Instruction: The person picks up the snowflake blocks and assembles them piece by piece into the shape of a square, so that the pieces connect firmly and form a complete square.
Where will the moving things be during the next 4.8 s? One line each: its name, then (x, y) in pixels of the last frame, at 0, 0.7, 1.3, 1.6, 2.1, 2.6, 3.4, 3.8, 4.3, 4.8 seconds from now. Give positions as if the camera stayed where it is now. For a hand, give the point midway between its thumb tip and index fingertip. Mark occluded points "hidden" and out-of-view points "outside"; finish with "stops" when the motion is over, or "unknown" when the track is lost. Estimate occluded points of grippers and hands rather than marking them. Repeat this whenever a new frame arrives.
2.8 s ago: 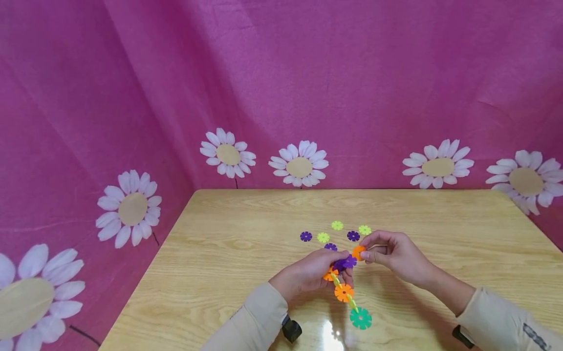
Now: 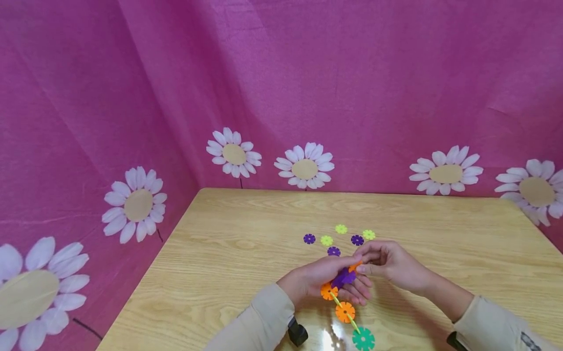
purple snowflake block: (357, 240) (357, 240) (356, 239) (355, 239) (355, 239) (353, 243) (360, 256) (362, 258) stops
left hand: (368, 267) (361, 269) stops
right hand: (356, 260) (360, 246) (357, 237) (357, 239) (356, 239) (356, 241) (362, 249) stops

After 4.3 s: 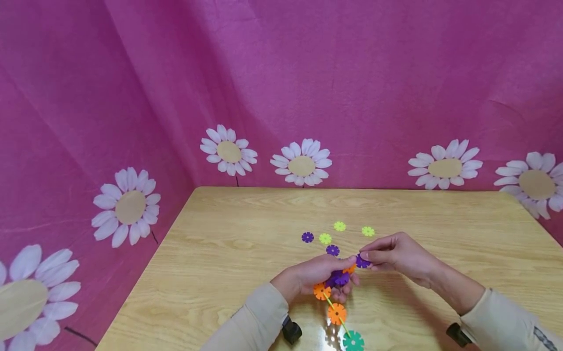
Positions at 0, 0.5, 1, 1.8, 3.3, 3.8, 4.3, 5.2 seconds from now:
chain of connected snowflake blocks: (337, 314) (336, 314) (336, 313) (339, 317) (347, 317) (348, 315) (345, 314) (347, 310)
orange snowflake block: (350, 269) (350, 270) (350, 270) (348, 271) (342, 268) (343, 267) (340, 266) (339, 264)
purple snowflake block: (363, 260) (362, 259) (363, 261) (358, 265) (349, 261) (351, 261) (348, 259) (346, 258)
yellow-green snowflake block: (368, 231) (368, 231) (368, 231) (368, 231) (367, 231) (367, 230) (369, 230) (363, 249)
left hand: (357, 268) (356, 269) (356, 268) (357, 268) (354, 261) (356, 261) (356, 261) (353, 257)
right hand: (361, 251) (362, 250) (361, 252) (356, 254) (367, 229) (367, 230) (368, 231) (363, 244)

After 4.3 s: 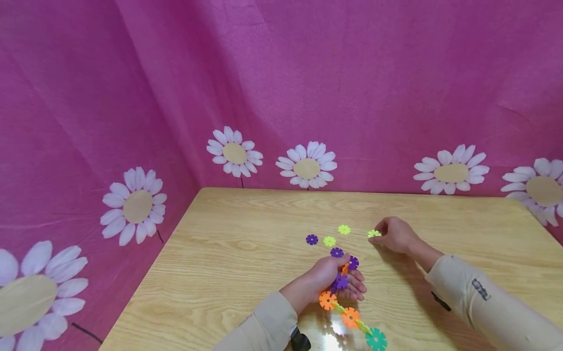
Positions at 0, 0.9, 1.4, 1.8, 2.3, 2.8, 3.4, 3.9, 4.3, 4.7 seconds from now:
chain of connected snowflake blocks: (350, 317) (352, 314) (352, 315) (355, 315) (364, 319) (378, 331) (374, 326) stops
purple snowflake block: (342, 282) (341, 280) (341, 280) (342, 281) (347, 283) (350, 295) (343, 291) stops
orange snowflake block: (346, 269) (344, 267) (343, 267) (345, 268) (348, 270) (350, 281) (344, 278) stops
purple snowflake block: (354, 262) (351, 261) (350, 260) (351, 261) (354, 263) (353, 275) (347, 274) stops
yellow-green snowflake block: (374, 233) (369, 252) (364, 264) (360, 265) (360, 265) (362, 273) (356, 271) stops
left hand: (362, 264) (358, 260) (358, 260) (359, 261) (363, 264) (371, 271) (364, 271) stops
right hand: (373, 234) (368, 247) (365, 259) (360, 261) (363, 262) (361, 260) (362, 250) (345, 249) (337, 250) (339, 248)

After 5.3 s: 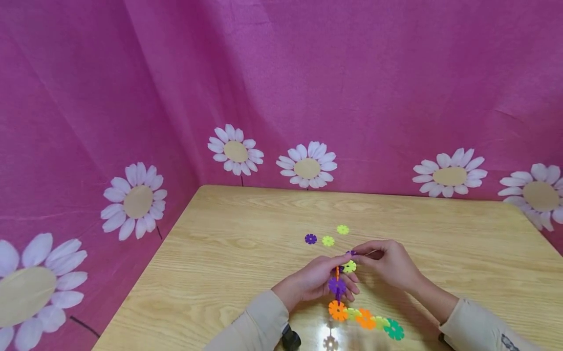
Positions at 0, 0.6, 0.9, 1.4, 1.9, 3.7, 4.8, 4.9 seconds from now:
purple snowflake block: (351, 253) (366, 266) (365, 266) (363, 267) stops
right hand: (353, 253) (367, 259) (367, 259) (365, 260) (360, 259) (350, 277) (376, 261) (375, 263)

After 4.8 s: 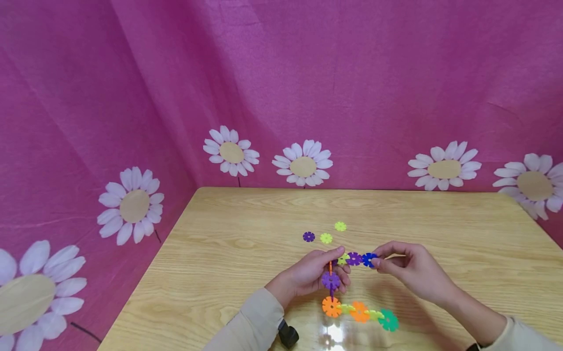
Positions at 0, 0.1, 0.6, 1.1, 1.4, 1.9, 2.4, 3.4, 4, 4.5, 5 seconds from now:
chain of connected snowflake blocks: (360, 311) (359, 313) (358, 310) (356, 314) (358, 316) (377, 328) (375, 322) (372, 324) (373, 324) (374, 321) (372, 318)
purple snowflake block: (331, 281) (331, 281) (330, 279) (330, 280) (330, 282) (339, 309) (336, 312) stops
orange snowflake block: (331, 267) (332, 268) (330, 265) (331, 268) (331, 268) (333, 294) (326, 299) stops
yellow-green snowflake block: (343, 258) (345, 260) (343, 257) (343, 260) (343, 261) (337, 276) (327, 280) stops
purple snowflake block: (354, 258) (355, 260) (353, 257) (354, 260) (354, 261) (348, 273) (337, 274) stops
blue snowflake block: (369, 259) (369, 261) (368, 261) (365, 262) (365, 261) (356, 265) (345, 265) (343, 267) (344, 268) (344, 266) (341, 264)
left hand: (347, 256) (348, 257) (347, 253) (348, 256) (352, 259) (359, 263) (356, 263) stops
right hand: (373, 257) (372, 258) (369, 259) (367, 261) (367, 258) (359, 261) (350, 251) (342, 260) (343, 253) (349, 246) (354, 248)

